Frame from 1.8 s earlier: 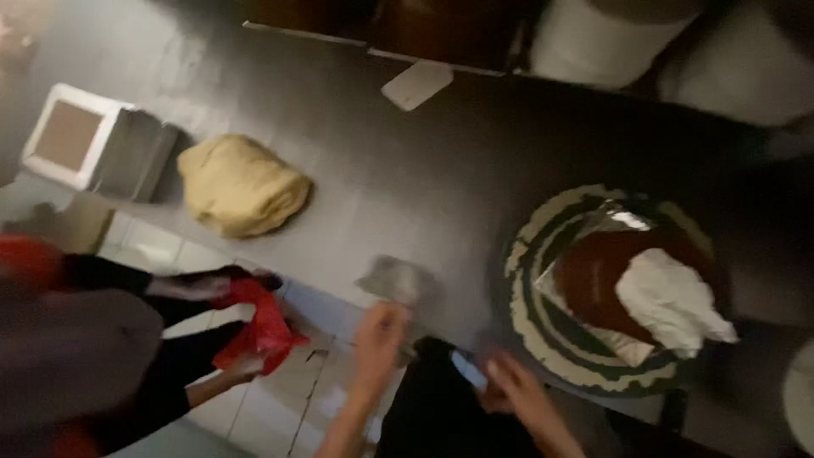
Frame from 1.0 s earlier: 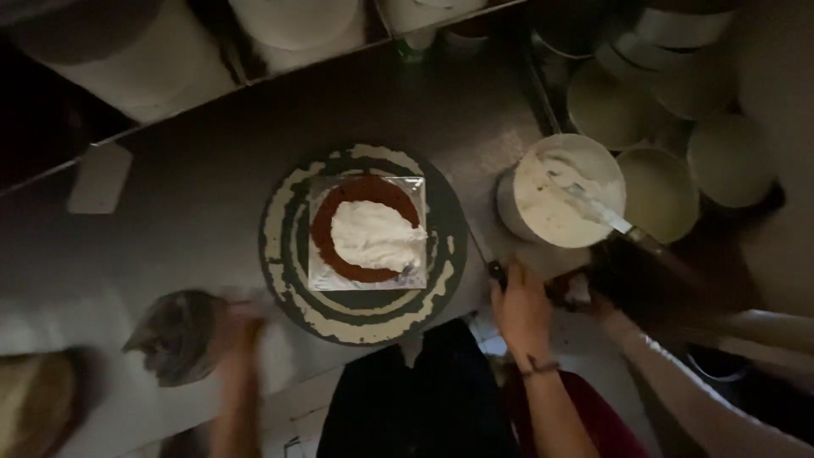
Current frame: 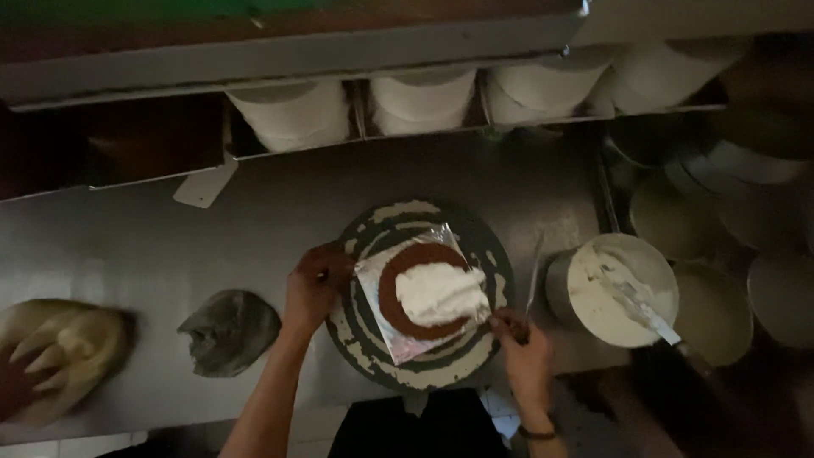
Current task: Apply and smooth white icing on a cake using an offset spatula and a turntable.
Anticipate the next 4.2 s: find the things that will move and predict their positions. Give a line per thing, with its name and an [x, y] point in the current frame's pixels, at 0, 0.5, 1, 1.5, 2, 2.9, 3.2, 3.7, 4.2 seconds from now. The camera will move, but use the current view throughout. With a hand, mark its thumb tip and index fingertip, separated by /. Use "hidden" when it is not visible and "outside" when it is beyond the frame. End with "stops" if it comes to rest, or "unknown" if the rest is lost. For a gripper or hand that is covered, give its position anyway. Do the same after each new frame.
green worn cake turntable: [418, 295] [408, 287] [408, 288] [405, 292] [402, 281] [405, 255] [402, 258] [408, 267] [402, 259]
iced chocolate cake on foil board: [427, 291] [418, 274] [411, 270] [407, 275] [402, 269] [406, 246] [405, 245] [413, 253] [405, 241]
black-handled icing spatula: [530, 299] [522, 264] [477, 317] [468, 342] [475, 328] [483, 318] [499, 292] [488, 309] [466, 324]
left hand: [345, 270]/[348, 259] [335, 325]/[315, 300] [342, 332]/[328, 304] [329, 318]/[316, 295] [341, 328]/[334, 312] [331, 314]/[324, 299] [359, 330]/[350, 311] [339, 321]/[340, 304] [354, 326]/[359, 312]
right hand: [495, 326]/[496, 318] [545, 326]/[545, 294] [537, 374]/[511, 324] [525, 384]/[492, 350] [521, 369]/[489, 328] [531, 351]/[495, 315] [521, 346]/[505, 302] [532, 365]/[507, 325] [520, 366]/[489, 331]

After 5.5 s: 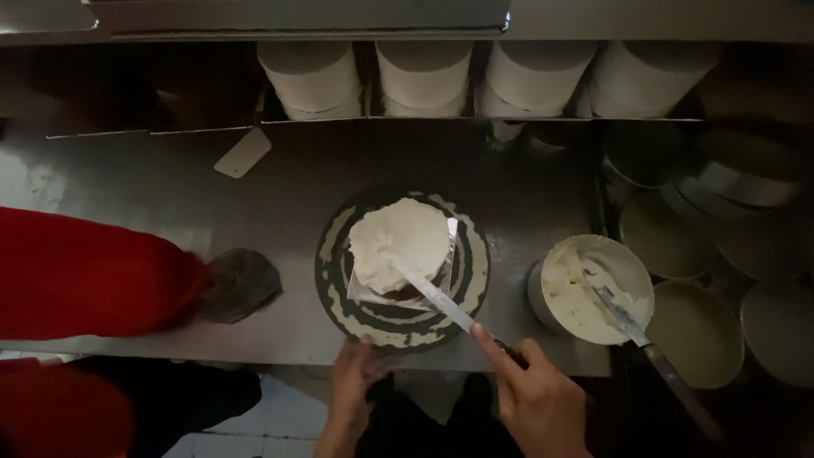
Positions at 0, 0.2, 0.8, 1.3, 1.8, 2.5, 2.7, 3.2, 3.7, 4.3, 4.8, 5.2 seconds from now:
black-handled icing spatula: [453, 312] [466, 301] [477, 300] [458, 318] [465, 309] [461, 311] [460, 314] [457, 317] [453, 316] [451, 317] stops
left hand: [360, 339]/[370, 338] [339, 316]/[337, 308] [345, 325]/[356, 321] [368, 339]/[382, 344] [384, 349]/[393, 353] [366, 342]/[378, 338] [408, 365]/[421, 366] [374, 346]/[382, 348] [393, 356]/[404, 363] [408, 361]/[423, 364] [368, 340]/[376, 339] [434, 403]/[444, 408]
right hand: [502, 370]/[475, 329] [516, 355]/[482, 312] [525, 343]/[490, 309] [505, 378]/[479, 336] [513, 376]/[490, 331] [502, 380]/[483, 335] [496, 381]/[479, 336] [490, 382]/[475, 338] [484, 386]/[471, 340] [479, 388]/[468, 341] [474, 389]/[466, 343] [471, 391]/[462, 343]

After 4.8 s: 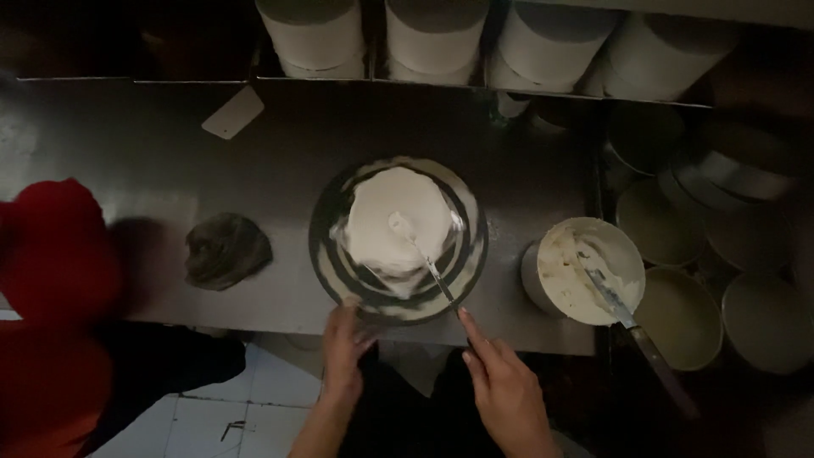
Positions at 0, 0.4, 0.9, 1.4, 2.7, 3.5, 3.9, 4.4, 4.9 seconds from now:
black-handled icing spatula: [445, 290] [442, 291] [415, 307] [608, 359] hidden [682, 247] [769, 275] outside [709, 253]
wooden-handled icing spatula: [631, 324] [631, 324] [631, 324] [631, 324] [686, 196] [665, 258] [655, 288] [657, 161] [639, 155]
left hand: [363, 310]/[371, 309] [428, 374]/[438, 378] [372, 335]/[377, 311] [416, 367]/[429, 352] [741, 176]/[761, 127] [558, 256]/[543, 234] [580, 280]/[559, 261] [668, 163]/[678, 128] [581, 303]/[565, 274]
right hand: [469, 361]/[462, 315] [465, 363]/[458, 316] [456, 377]/[444, 333] [618, 450]/[621, 393] unknown

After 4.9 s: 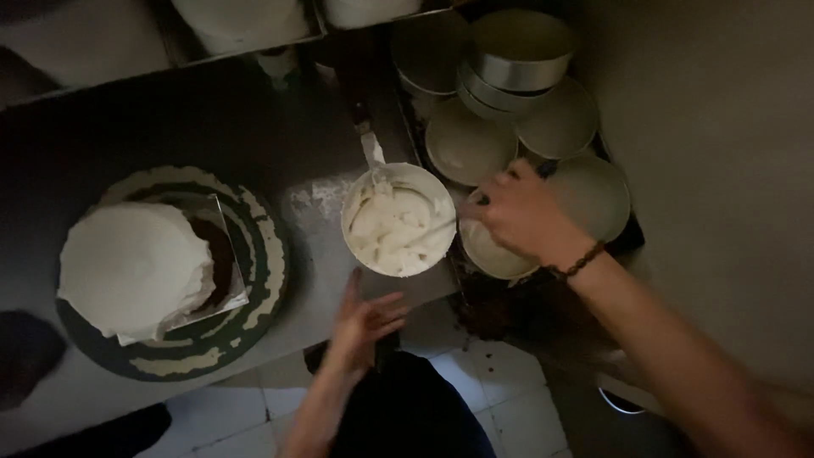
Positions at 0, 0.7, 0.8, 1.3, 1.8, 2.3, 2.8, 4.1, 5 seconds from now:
green worn cake turntable: [173, 272] [173, 272] [173, 272] [173, 272] [173, 272] [189, 291] [184, 296] [207, 273] [214, 270]
iced chocolate cake on foil board: [142, 270] [142, 270] [142, 270] [142, 270] [142, 270] [158, 271] [148, 286] [169, 271] [181, 271]
black-handled icing spatula: [455, 221] [489, 278] [528, 264] [459, 270] [436, 279] [198, 249] [1, 325] outside outside
left hand: [370, 298]/[360, 268] [396, 306]/[373, 268] [396, 303]/[372, 271] [398, 312]/[368, 272] [359, 346]/[358, 317] [164, 420]/[186, 387] [103, 430]/[123, 380] [160, 400]/[179, 361] [179, 386]/[190, 353]
right hand: [491, 215]/[465, 206] [561, 305]/[516, 268] [595, 285]/[546, 248] [490, 270]/[482, 261] [481, 304]/[474, 294] [224, 230]/[215, 221] outside outside outside

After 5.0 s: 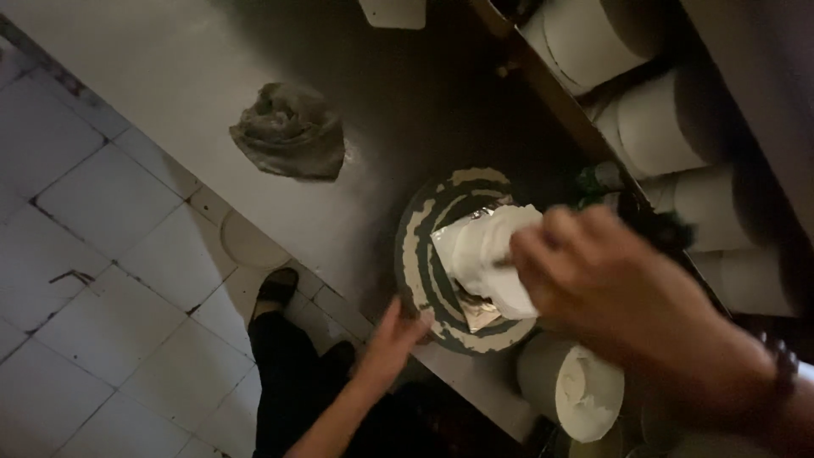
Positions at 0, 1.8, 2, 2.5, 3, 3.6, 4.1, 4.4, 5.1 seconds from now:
green worn cake turntable: [474, 262] [429, 220] [429, 220] [429, 220] [429, 220] [429, 220] [429, 220] [429, 220] [477, 255]
iced chocolate cake on foil board: [496, 261] [462, 224] [462, 224] [462, 224] [462, 224] [462, 224] [462, 224] [462, 224] [501, 257]
black-handled icing spatula: [506, 262] [686, 416] outside [609, 424] outside outside [634, 456] outside [638, 325]
left hand: [427, 319]/[425, 294] [393, 417]/[417, 390] [486, 448]/[501, 401] [527, 403]/[535, 351] [520, 401]/[525, 349] [517, 409]/[518, 358] [544, 432]/[511, 373] [546, 433]/[518, 383] [452, 351]/[446, 334]
right hand: [556, 248]/[534, 230] outside outside [627, 442]/[613, 427] outside outside outside outside [723, 359]/[686, 332]

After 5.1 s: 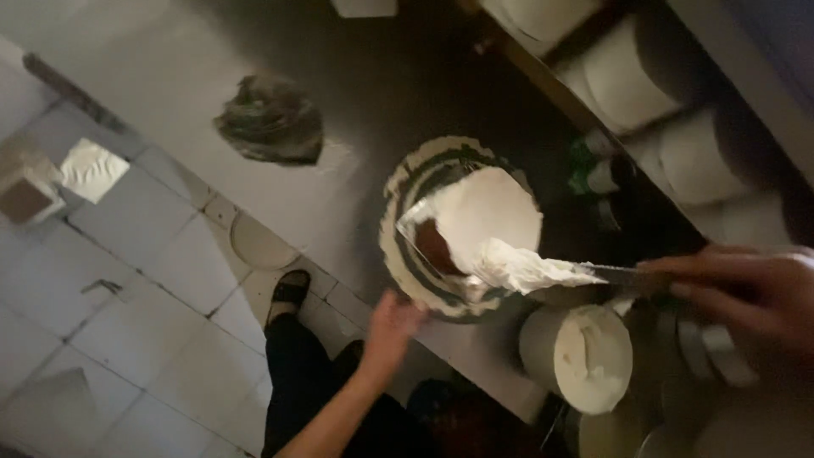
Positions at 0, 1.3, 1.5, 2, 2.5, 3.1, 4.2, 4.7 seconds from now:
green worn cake turntable: [460, 229] [476, 237] [477, 234] [478, 234] [477, 235] [475, 232] [509, 230] hidden
iced chocolate cake on foil board: [478, 224] [494, 234] [498, 231] [494, 233] [493, 233] [493, 233] [525, 226] hidden
black-handled icing spatula: [604, 272] [465, 213] [500, 202] [478, 218] [472, 200] [476, 174] [500, 198] hidden
left hand: [425, 312]/[422, 298] [420, 303]/[429, 295] [424, 306]/[430, 293] [427, 304]/[431, 291] [429, 303]/[433, 292] [437, 308]/[440, 296] [454, 276]/[432, 264] [226, 428]/[226, 423]
right hand: [688, 297]/[651, 274] [509, 201]/[500, 182] [540, 206]/[508, 178] [531, 200]/[501, 182] [522, 173]/[500, 162] [516, 173]/[506, 165] [545, 193]/[535, 189] unknown

